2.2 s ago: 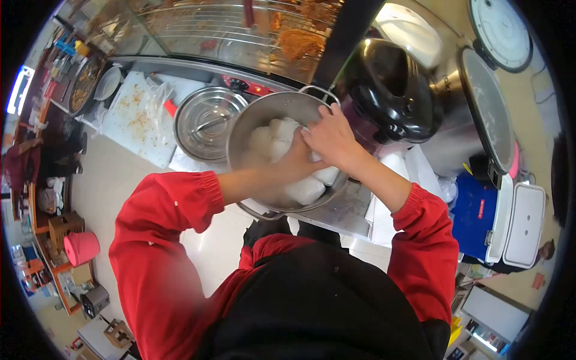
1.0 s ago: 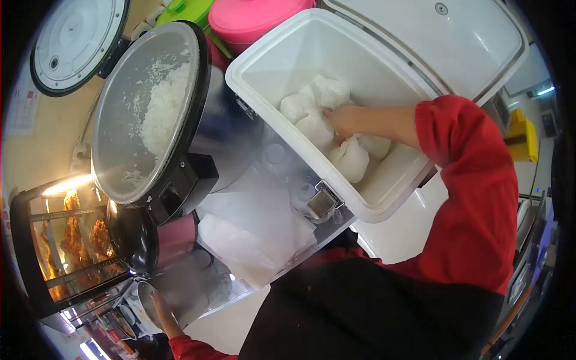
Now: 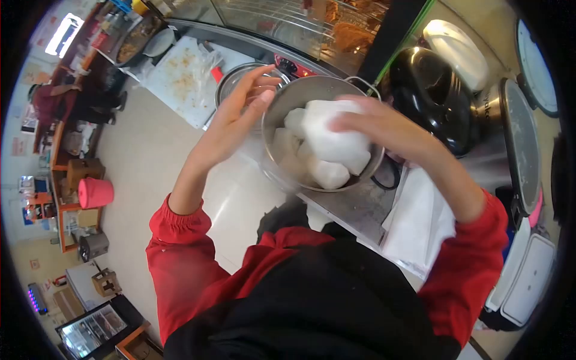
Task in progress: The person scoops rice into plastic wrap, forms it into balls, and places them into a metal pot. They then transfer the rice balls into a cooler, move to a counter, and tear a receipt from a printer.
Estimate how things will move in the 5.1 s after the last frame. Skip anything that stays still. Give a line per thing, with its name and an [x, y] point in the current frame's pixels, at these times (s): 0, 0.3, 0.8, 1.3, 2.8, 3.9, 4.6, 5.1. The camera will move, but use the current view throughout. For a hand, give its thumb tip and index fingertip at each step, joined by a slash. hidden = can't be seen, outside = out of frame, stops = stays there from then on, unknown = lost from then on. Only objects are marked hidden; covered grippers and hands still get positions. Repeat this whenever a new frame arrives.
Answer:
white wrapped rice ball: [335, 130] [302, 162] stops
white wrapped rice ball: hidden hidden hidden hidden [320, 120] [310, 138] stops
white wrapped rice ball: hidden hidden hidden hidden hidden hidden [469, 274] [496, 288]
left hand: [270, 94]/[275, 68] [273, 133]/[287, 113] [294, 167]/[293, 139] [300, 170]/[297, 135] [310, 168]/[297, 146] [321, 155]/[315, 133] [287, 123]/[283, 116] [333, 146]/[306, 133]
right hand: [335, 121]/[332, 116] [282, 155]/[292, 147] [346, 166]/[342, 147] [484, 291]/[490, 278] [324, 117]/[340, 114] [538, 246]/[534, 242] [467, 283]/[469, 261] [502, 272]/[507, 260]

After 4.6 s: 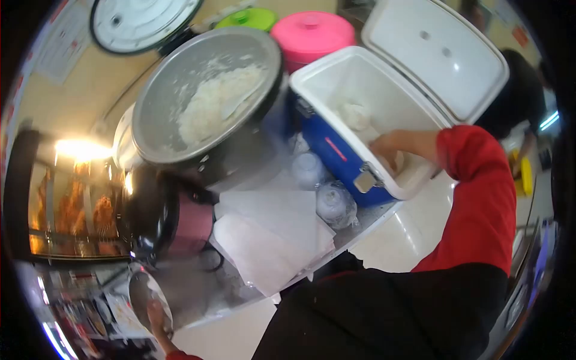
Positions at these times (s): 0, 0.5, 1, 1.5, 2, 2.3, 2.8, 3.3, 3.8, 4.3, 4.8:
white wrapped rice ball: [389, 160] [420, 129] [130, 307] [159, 297] [155, 300] stops
white wrapped rice ball: hidden hidden hidden hidden hidden hidden [350, 115] [262, 150] [135, 293] [150, 279] [146, 283]
left hand: [157, 302]/[155, 300] [162, 302]/[159, 304] [165, 312]/[148, 298] [164, 314]/[146, 296] [147, 299]/[151, 298] [152, 294]/[156, 296] [145, 289]/[145, 290] [149, 290]/[152, 287] [157, 300]/[151, 292] [153, 295]/[145, 279] [146, 293]/[147, 283]
right hand: [396, 170]/[370, 158] [394, 118]/[382, 101] [128, 313]/[123, 300] [151, 301]/[153, 294] [109, 267]/[108, 235] [387, 130]/[388, 121] [350, 124]/[341, 116] [269, 196]/[247, 135] [132, 294]/[134, 282] [142, 278]/[150, 271] [320, 124]/[329, 104]

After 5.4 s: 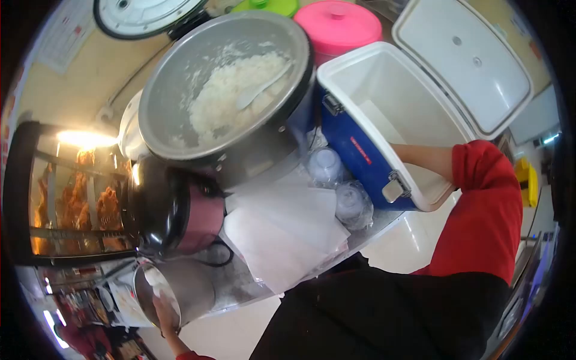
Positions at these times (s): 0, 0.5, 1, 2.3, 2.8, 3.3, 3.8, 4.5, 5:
white wrapped rice ball: hidden [379, 112] [233, 248] [121, 283] [154, 295] [148, 290] stops
white wrapped rice ball: hidden [401, 163] hidden hidden hidden hidden hidden hidden [141, 352]
left hand: [161, 293]/[154, 292] [156, 296]/[149, 291] [138, 324]/[123, 315] [159, 293]/[147, 282] [174, 302]/[155, 291] [161, 306]/[159, 306] [168, 317]/[157, 316] [190, 334]/[169, 332] [171, 312]/[166, 312]
right hand: [363, 149]/[363, 132] [381, 122]/[369, 112] [221, 286]/[219, 207] [120, 292]/[108, 279] [150, 296]/[148, 299] [126, 309]/[113, 305] [409, 115]/[408, 116] [413, 121]/[401, 97] [154, 354]/[135, 346]

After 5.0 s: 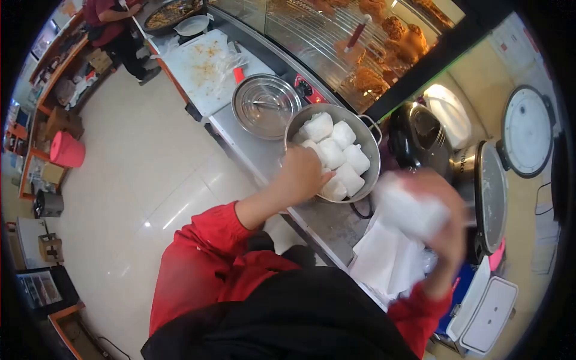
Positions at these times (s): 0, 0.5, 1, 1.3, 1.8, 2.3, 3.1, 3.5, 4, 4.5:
white wrapped rice ball: [410, 209] [302, 142] [301, 142] hidden hidden hidden hidden hidden hidden hidden
left hand: [332, 179]/[309, 161] [335, 184]/[312, 158] [329, 190]/[316, 185] [208, 177]/[211, 173] [101, 126]/[98, 133] [80, 209]/[82, 212] [67, 134]/[67, 140] [58, 131]/[59, 134] [68, 119]/[69, 121] [61, 131]/[62, 136]
right hand: [405, 231]/[413, 193] [310, 149]/[294, 138] [302, 162]/[292, 136] [298, 141]/[296, 116] [132, 50]/[130, 57] [72, 103]/[72, 103] [86, 87]/[87, 91] [72, 98]/[73, 100] [74, 107]/[76, 108] [69, 104]/[71, 105]

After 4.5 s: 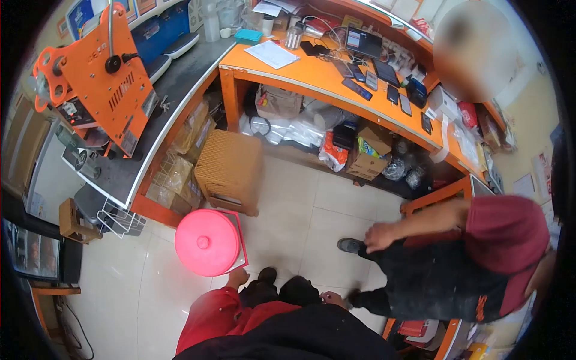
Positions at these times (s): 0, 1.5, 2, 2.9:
left hand: [250, 275]/[242, 276] [326, 66]/[321, 66] [444, 115]/[442, 111] [446, 123]/[445, 125]
right hand: [321, 296]/[320, 296] [450, 125]/[450, 127] [447, 138]/[450, 139] [448, 141]/[447, 142]

